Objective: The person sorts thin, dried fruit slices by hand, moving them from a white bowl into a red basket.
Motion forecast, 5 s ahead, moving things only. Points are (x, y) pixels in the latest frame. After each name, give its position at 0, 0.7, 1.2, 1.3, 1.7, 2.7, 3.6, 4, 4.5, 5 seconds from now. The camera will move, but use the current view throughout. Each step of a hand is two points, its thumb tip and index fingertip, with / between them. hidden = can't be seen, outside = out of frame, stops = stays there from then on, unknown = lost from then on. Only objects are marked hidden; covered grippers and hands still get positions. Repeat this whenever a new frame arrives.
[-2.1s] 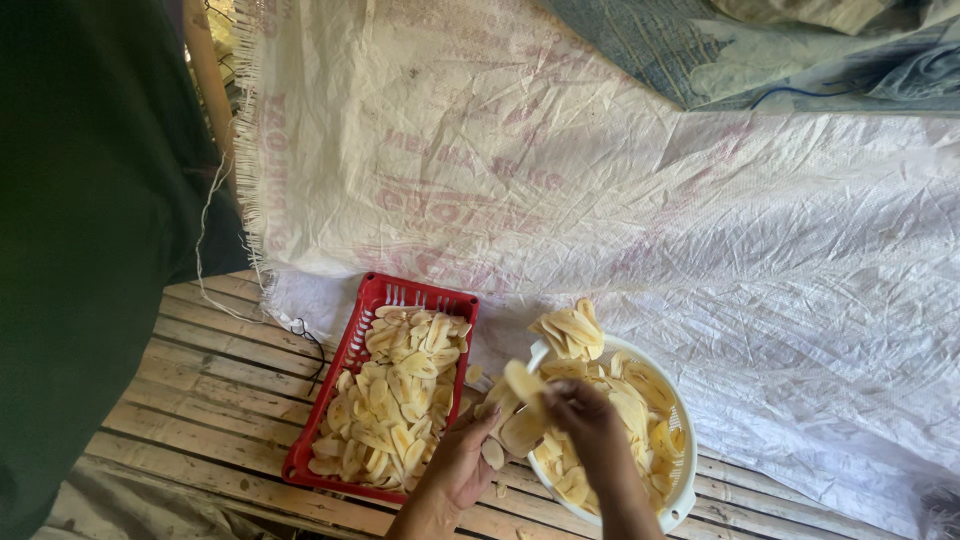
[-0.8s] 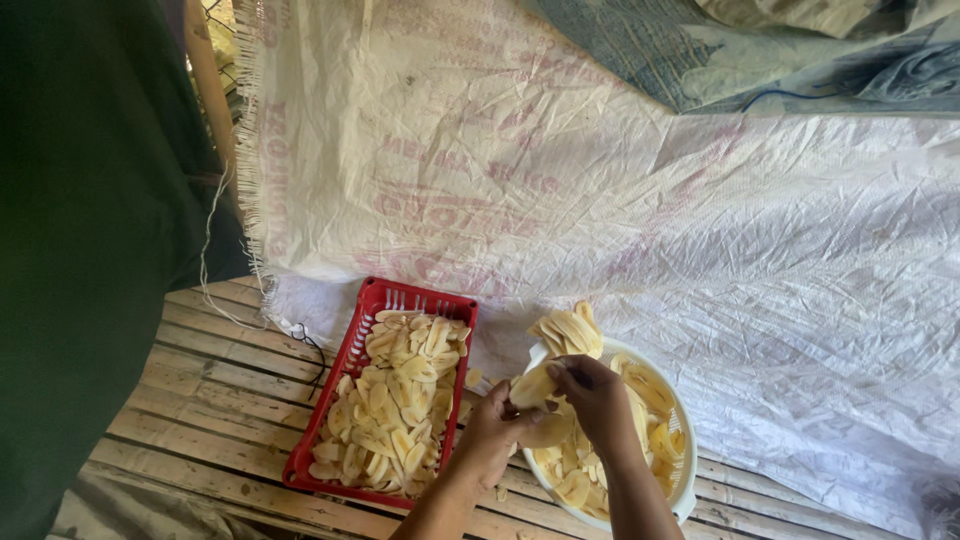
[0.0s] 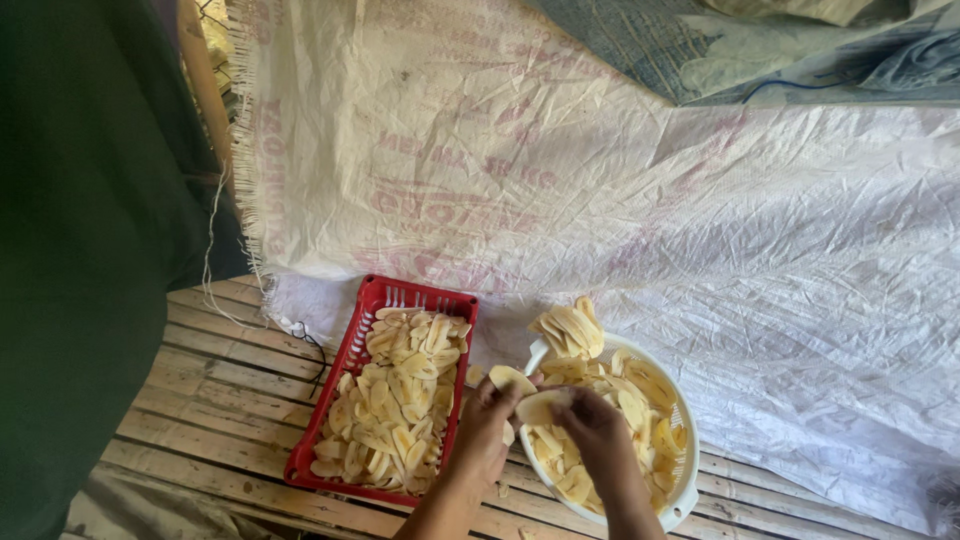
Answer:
small bunch of banana slices: (525, 396) (564, 382) (555, 383) hidden hidden hidden hidden hidden hidden hidden
large handful of banana slices: (377, 417) (377, 417) (377, 417) (377, 417) (377, 417) (377, 417) (383, 413) (376, 410) (376, 411) (386, 365)
left hand: (518, 386)/(523, 383) (547, 396)/(552, 392) (550, 377)/(550, 371) (545, 370)/(548, 366) (485, 357)/(488, 347) (404, 377)/(370, 349) (399, 422)/(388, 401) (366, 423)/(374, 408) (378, 412)/(378, 408) (360, 351)/(382, 351)
right hand: (556, 410)/(554, 395) (599, 370)/(594, 362) (590, 321)/(605, 316) (584, 337)/(592, 335) (572, 320)/(578, 314) (621, 374)/(622, 363) (548, 403)/(545, 391) (566, 402)/(566, 391) (647, 397)/(644, 381) (575, 393)/(573, 375)

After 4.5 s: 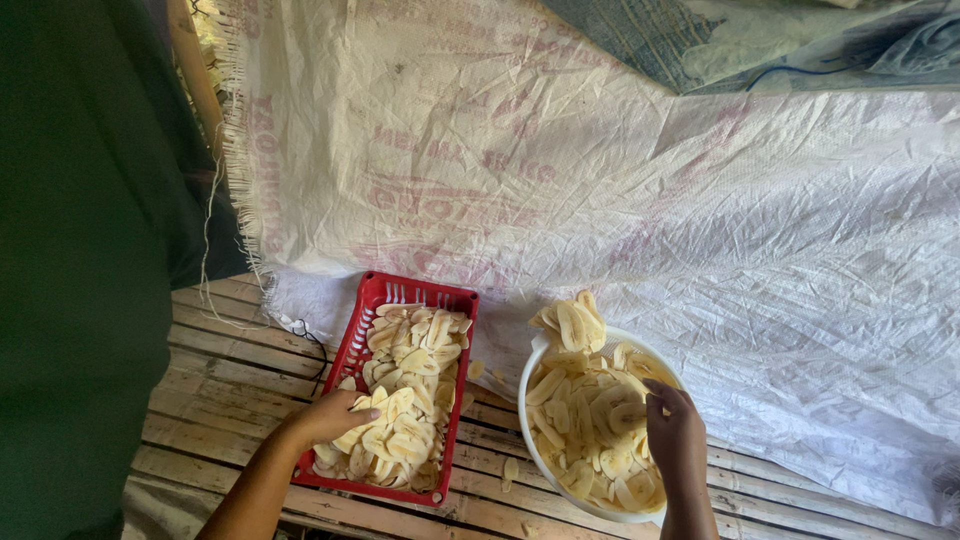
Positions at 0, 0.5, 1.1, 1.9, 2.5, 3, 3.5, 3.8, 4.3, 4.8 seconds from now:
large handful of banana slices: (375, 414) (384, 368) (419, 374) (433, 389) (444, 391) (476, 396) (477, 395) (478, 390) (494, 392) (493, 396)
left hand: (378, 414)/(379, 410) (359, 353)/(381, 353) (401, 377)/(417, 369) (410, 386)/(428, 382) (424, 390)/(444, 382) (469, 400)/(486, 398) (460, 398)/(470, 380) (455, 394)/(465, 377) (473, 396)/(487, 379) (484, 407)/(487, 383)
right hand: (649, 395)/(646, 380) (577, 393)/(574, 375) (469, 399)/(461, 374) (445, 417)/(436, 405) (522, 369)/(508, 357) (507, 399)/(509, 390) (593, 380)/(589, 360) (646, 410)/(654, 385) (523, 443)/(521, 419) (530, 429)/(519, 411)

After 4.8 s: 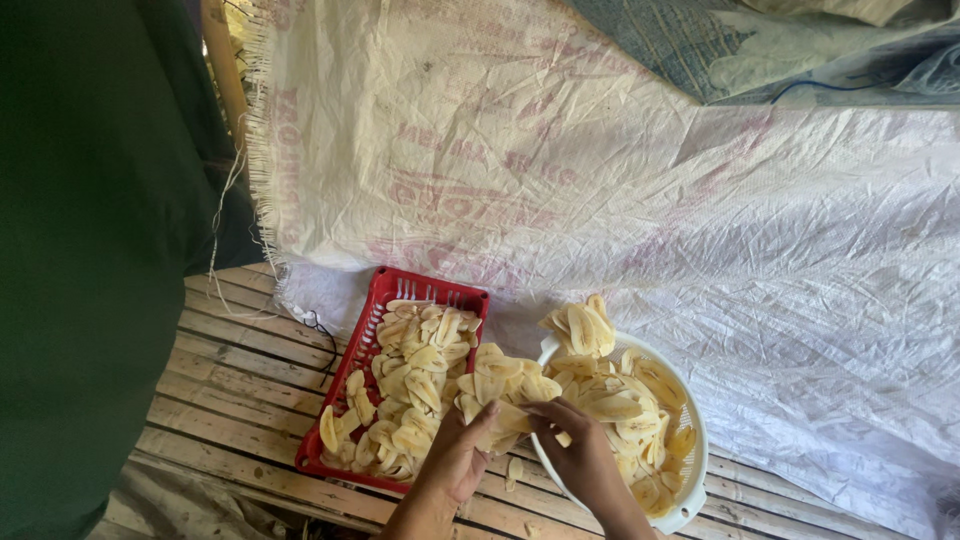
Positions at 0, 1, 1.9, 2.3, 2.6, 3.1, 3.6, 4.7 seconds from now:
large handful of banana slices: (506, 393) (493, 389) (518, 416) (529, 431) (539, 432) (528, 437) (529, 436) (510, 421)
left hand: (492, 404)/(494, 381) (476, 396)/(486, 379) (502, 416)/(506, 397) (515, 426)/(527, 414) (519, 425)/(531, 406) (519, 427)/(528, 401) (497, 409)/(532, 409) (491, 397)/(507, 386)
right hand: (537, 428)/(526, 410) (613, 324)/(615, 322) (545, 402)/(540, 375) (591, 391)/(586, 371) (619, 407)/(618, 389) (555, 404)/(553, 393) (554, 406)/(554, 395) (533, 395)/(517, 366)

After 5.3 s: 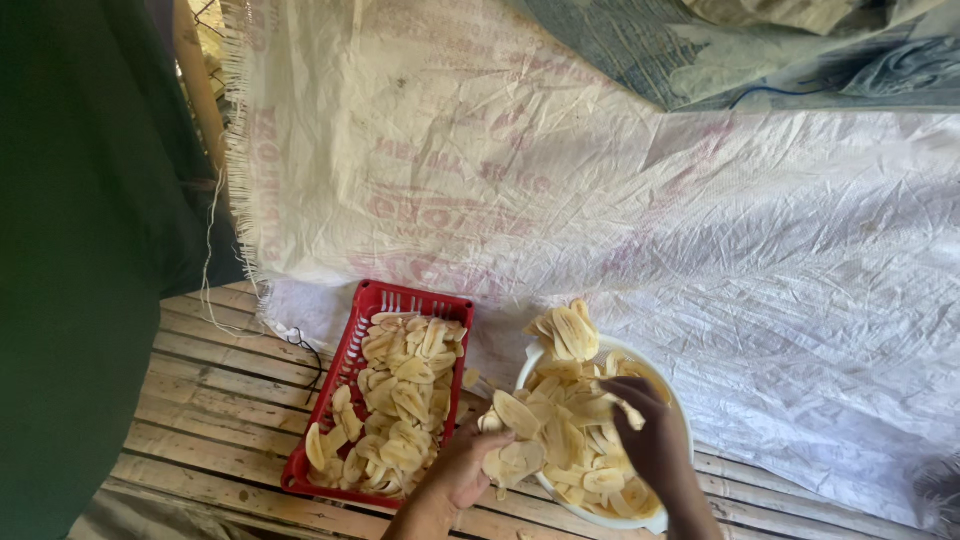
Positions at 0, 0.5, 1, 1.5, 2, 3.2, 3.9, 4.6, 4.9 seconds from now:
large handful of banana slices: (521, 435) (513, 427) (486, 403) (489, 420) (502, 418) (507, 420) (492, 396) (497, 405) (500, 409)
left hand: (511, 428)/(521, 412) (494, 421)/(511, 409) (468, 416)/(479, 392) (494, 431)/(496, 408) (491, 431)/(502, 412) (496, 427)/(514, 418) (476, 398)/(493, 378) (480, 409)/(499, 389) (498, 415)/(509, 407)
right hand: (609, 408)/(599, 382) (587, 360)/(588, 349) (579, 330)/(583, 322) (494, 412)/(495, 393) (625, 399)/(626, 388) (622, 393)/(619, 376) (536, 403)/(539, 366) (566, 408)/(562, 384) (581, 408)/(581, 388)

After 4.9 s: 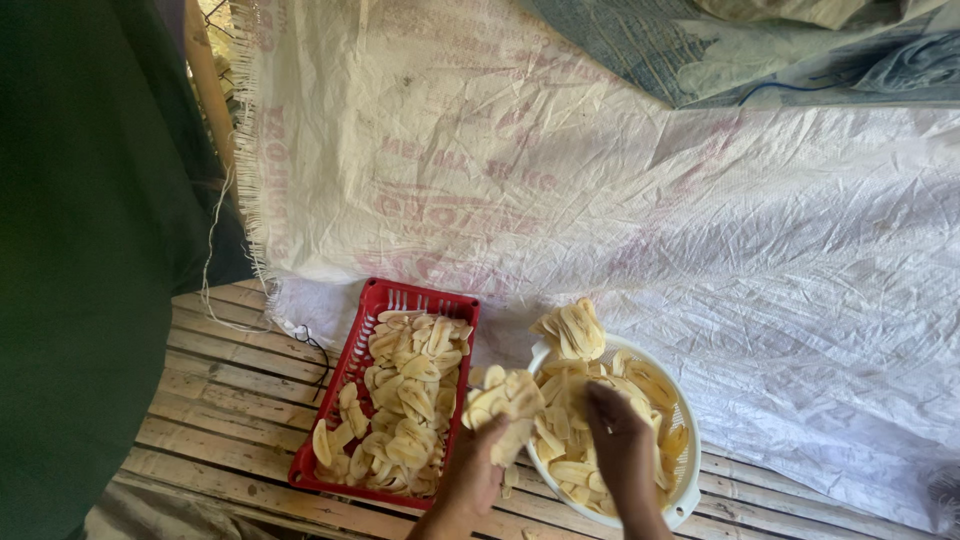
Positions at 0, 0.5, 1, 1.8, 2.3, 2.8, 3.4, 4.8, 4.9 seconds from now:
large handful of banana slices: (504, 408) (514, 420) (524, 422) (525, 420) (500, 403) (514, 406) (516, 403) (498, 399) (498, 399)
left hand: (501, 414)/(513, 406) (514, 422)/(527, 418) (521, 427)/(525, 418) (503, 423)/(525, 410) (473, 405)/(500, 382) (482, 403)/(521, 388) (483, 415)/(525, 400) (482, 402)/(497, 376) (488, 404)/(500, 381)
right hand: (585, 408)/(586, 387) (552, 435)/(549, 420) (566, 448)/(569, 423) (534, 458)/(541, 432) (583, 433)/(586, 422) (543, 442)/(554, 438) (512, 462)/(523, 451) (569, 423)/(571, 407) (610, 410)/(612, 395)

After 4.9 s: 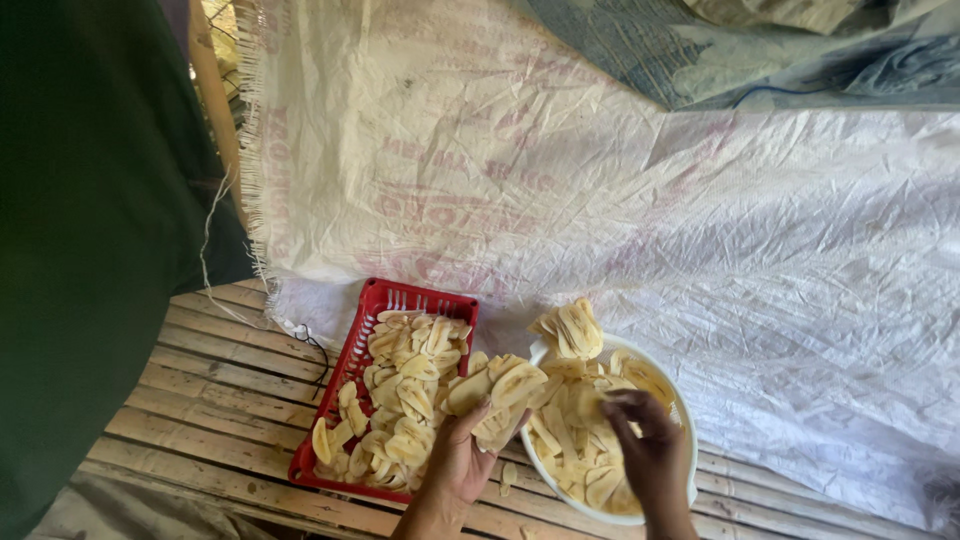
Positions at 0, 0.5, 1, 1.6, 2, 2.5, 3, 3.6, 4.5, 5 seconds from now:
large handful of banana slices: (495, 397) (514, 402) (494, 404) (510, 417) (510, 417) (529, 432) (520, 431) (529, 446) (503, 394) (519, 408)
left hand: (485, 402)/(497, 380) (509, 418)/(522, 396) (480, 406)/(494, 387) (503, 419)/(522, 415) (478, 405)/(511, 394) (501, 419)/(532, 412) (508, 441)/(531, 416) (526, 453)/(542, 432) (470, 382)/(499, 370) (494, 387)/(528, 383)
right hand: (605, 408)/(608, 394) (524, 429)/(534, 394) (622, 404)/(614, 385) (538, 418)/(537, 393) (621, 404)/(621, 384) (527, 453)/(534, 424) (609, 453)/(612, 434) (542, 447)/(541, 409) (583, 328)/(602, 319) (527, 378)/(529, 366)

